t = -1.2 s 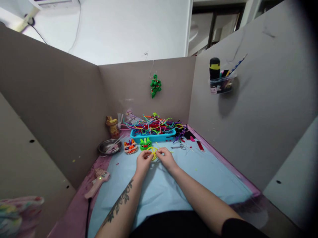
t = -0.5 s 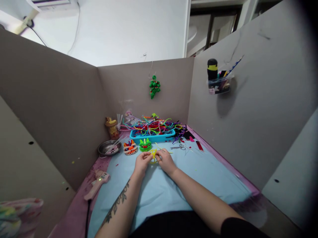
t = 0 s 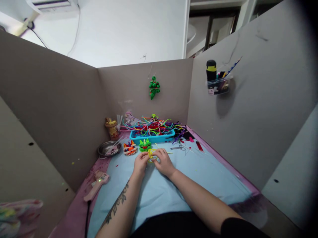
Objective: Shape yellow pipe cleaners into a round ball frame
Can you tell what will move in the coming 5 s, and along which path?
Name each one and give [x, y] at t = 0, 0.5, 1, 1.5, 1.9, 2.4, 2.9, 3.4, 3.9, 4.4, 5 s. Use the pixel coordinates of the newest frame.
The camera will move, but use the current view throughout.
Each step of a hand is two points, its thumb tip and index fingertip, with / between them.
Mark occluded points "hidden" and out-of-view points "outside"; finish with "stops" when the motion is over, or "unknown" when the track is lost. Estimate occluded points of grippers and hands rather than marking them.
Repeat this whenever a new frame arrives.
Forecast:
right hand: [154, 159]/[152, 156] [154, 158]/[152, 160] [158, 152]/[158, 153] [155, 154]/[156, 156] [157, 153]/[157, 155] [155, 155]/[156, 155] [154, 156]/[154, 155] [156, 155]/[156, 155] [155, 155]/[155, 154] [159, 151]/[160, 149] [160, 153]/[158, 154]

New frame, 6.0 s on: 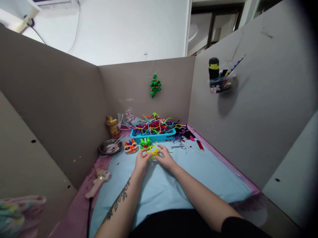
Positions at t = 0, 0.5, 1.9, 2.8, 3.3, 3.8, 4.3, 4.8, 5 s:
right hand: [157, 157]/[155, 155] [156, 159]/[153, 154] [153, 163]/[150, 165] [157, 154]/[156, 156] [156, 155]/[156, 158] [157, 156]/[155, 156] [156, 156]/[154, 156] [156, 153]/[157, 152] [156, 153]/[156, 154]

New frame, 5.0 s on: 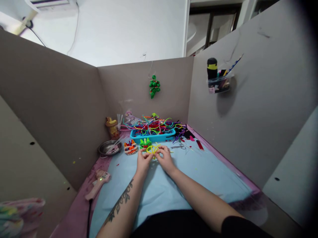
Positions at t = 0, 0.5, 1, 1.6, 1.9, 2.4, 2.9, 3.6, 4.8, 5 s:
left hand: [153, 154]/[146, 150] [153, 154]/[147, 151] [154, 155]/[148, 151] [154, 156]/[149, 151] [149, 153]/[147, 149] [156, 156]/[154, 150] [152, 154]/[150, 150] [155, 156]/[153, 153] [154, 155]/[152, 151] [154, 154]/[152, 151]
right hand: [156, 154]/[156, 155] [158, 151]/[156, 153] [156, 154]/[156, 154] [156, 153]/[157, 156] [158, 150]/[157, 154] [156, 151]/[158, 156] [161, 150]/[160, 149] [160, 151]/[158, 152] [155, 155]/[156, 152] [157, 155]/[157, 155]

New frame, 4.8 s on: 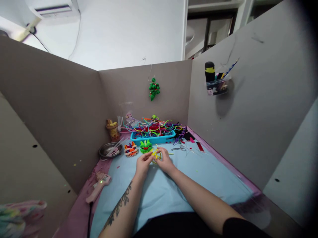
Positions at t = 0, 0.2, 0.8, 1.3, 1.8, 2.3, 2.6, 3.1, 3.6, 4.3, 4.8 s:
yellow pipe cleaner ball frame: [155, 156] [155, 156] [154, 155] [154, 155] [154, 155] [153, 155] [153, 155] [150, 152] [150, 151] [149, 153] [154, 156]
left hand: [154, 157]/[153, 153] [154, 156]/[152, 153] [154, 156]/[150, 149] [154, 156]/[149, 152] [154, 156]/[148, 151] [153, 156]/[148, 152] [153, 156]/[148, 152] [150, 154]/[145, 151] [149, 154]/[144, 152] [150, 154]/[143, 152] [153, 157]/[146, 153]
right hand: [155, 157]/[156, 154] [157, 157]/[157, 157] [157, 156]/[156, 155] [157, 156]/[157, 158] [158, 156]/[157, 157] [156, 158]/[157, 158] [157, 158]/[157, 159] [156, 157]/[158, 158] [154, 157]/[153, 156] [157, 159]/[151, 158] [162, 153]/[161, 150]

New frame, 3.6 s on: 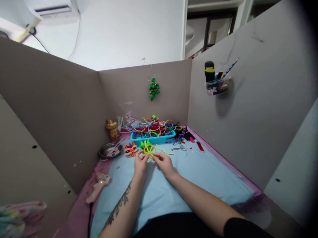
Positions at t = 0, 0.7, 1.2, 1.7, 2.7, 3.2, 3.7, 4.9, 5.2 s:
yellow pipe cleaner ball frame: [150, 151] [149, 153] [154, 156] [153, 154] [155, 157] stops
left hand: [149, 154]/[144, 152] [150, 154]/[143, 152] [153, 157]/[146, 153] [152, 155]/[145, 153] [153, 156]/[148, 152] [154, 156]/[153, 153] stops
right hand: [154, 157]/[153, 156] [157, 159]/[151, 158] [162, 153]/[161, 150] [156, 157]/[156, 157] [158, 156]/[158, 157] stops

